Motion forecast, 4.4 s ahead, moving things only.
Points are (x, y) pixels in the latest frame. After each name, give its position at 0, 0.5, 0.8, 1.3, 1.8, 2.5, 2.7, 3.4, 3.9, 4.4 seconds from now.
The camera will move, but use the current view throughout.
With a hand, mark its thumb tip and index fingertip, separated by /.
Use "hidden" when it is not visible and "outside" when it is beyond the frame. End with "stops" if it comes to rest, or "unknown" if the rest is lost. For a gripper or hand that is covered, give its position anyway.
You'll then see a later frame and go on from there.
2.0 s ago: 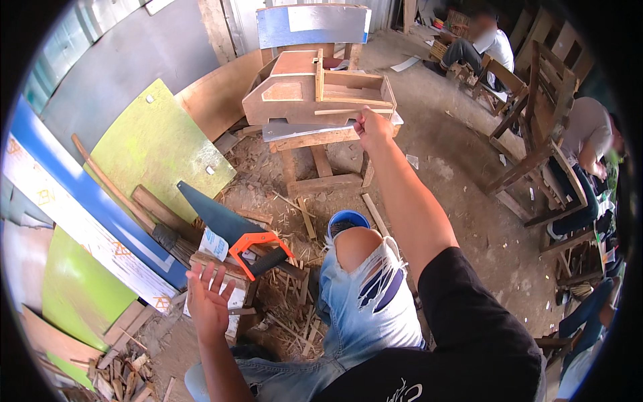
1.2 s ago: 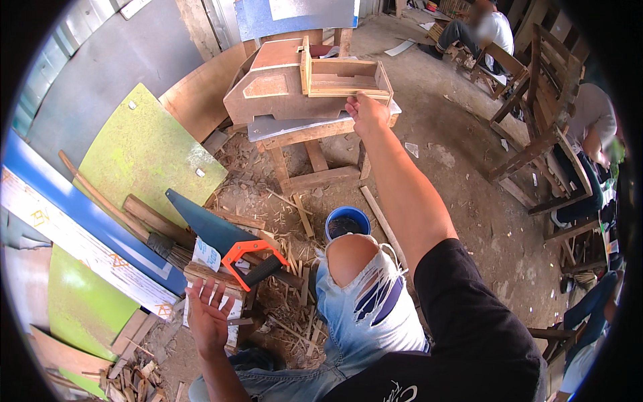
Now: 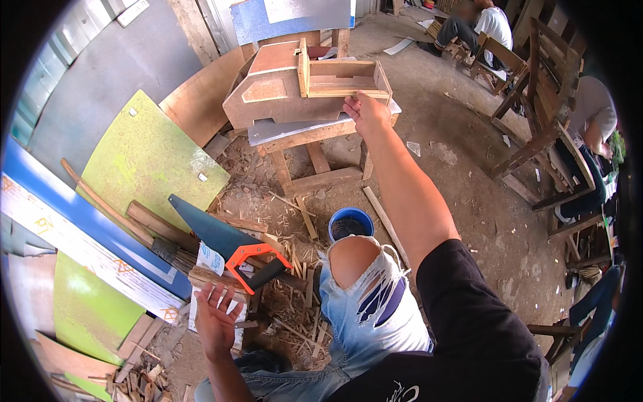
thin wooden strip: (348, 95) (348, 95) (348, 96) (347, 96) (348, 96) (348, 96) (348, 96) (351, 97) (407, 94) (403, 98)
right hand: (358, 92)/(358, 96) (357, 92)/(357, 94) (357, 92)/(358, 97) (354, 92)/(359, 97) (357, 92)/(356, 95) (357, 92)/(357, 94) (357, 92)/(357, 94) (363, 94)/(363, 98) (385, 75)/(398, 86) (383, 90)/(383, 91)

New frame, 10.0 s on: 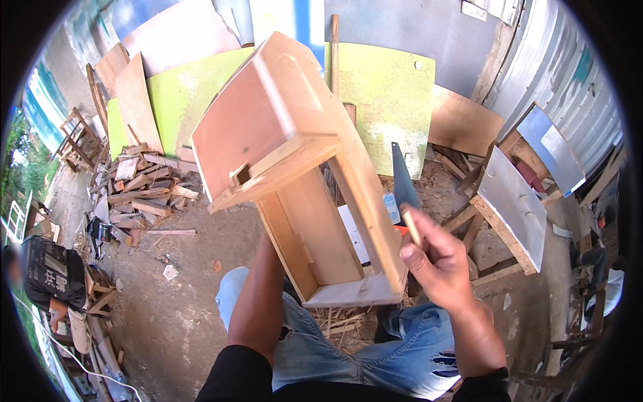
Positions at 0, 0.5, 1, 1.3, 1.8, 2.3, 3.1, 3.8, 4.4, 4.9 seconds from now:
wooden toy truck body: hidden (341, 181) (380, 180) (458, 180) (517, 202) (517, 202) (518, 197) stops
thin wooden strip: (412, 227) (416, 203) (440, 192) (505, 198) hidden hidden (366, 229) (315, 202) (330, 227) (357, 243)
knife with wooden handle: hidden hidden hidden (338, 254) (338, 254) (338, 254) (338, 254) (338, 254) (367, 212) (366, 201)
right hand: (399, 255)/(398, 223) (401, 221)/(407, 204) (429, 201)/(432, 201) (494, 199)/(496, 203) (533, 217)/(535, 222) (534, 212)/(532, 225) (372, 218)/(373, 215) (353, 240)/(355, 236) (365, 247)/(368, 231) (360, 231)/(358, 223)

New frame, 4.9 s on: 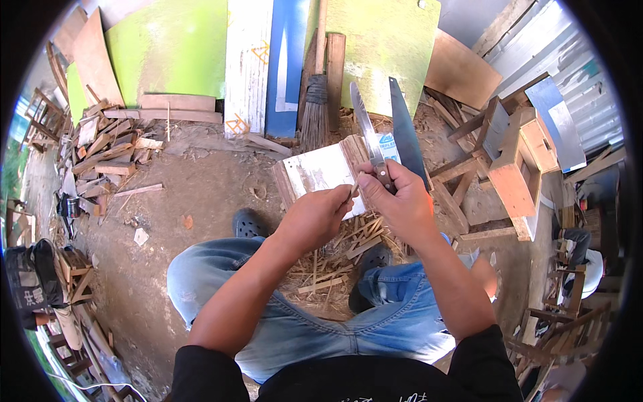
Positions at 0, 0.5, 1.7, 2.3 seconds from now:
knife with wooden handle: (371, 141) (385, 135) (348, 175) (347, 178)
left hand: (352, 206)/(346, 200) (351, 192)/(349, 182) (349, 201)/(348, 190) (346, 201)/(347, 193)
right hand: (361, 180)/(358, 169) (376, 178)/(373, 165) (362, 213)/(359, 185) (361, 216)/(365, 206)

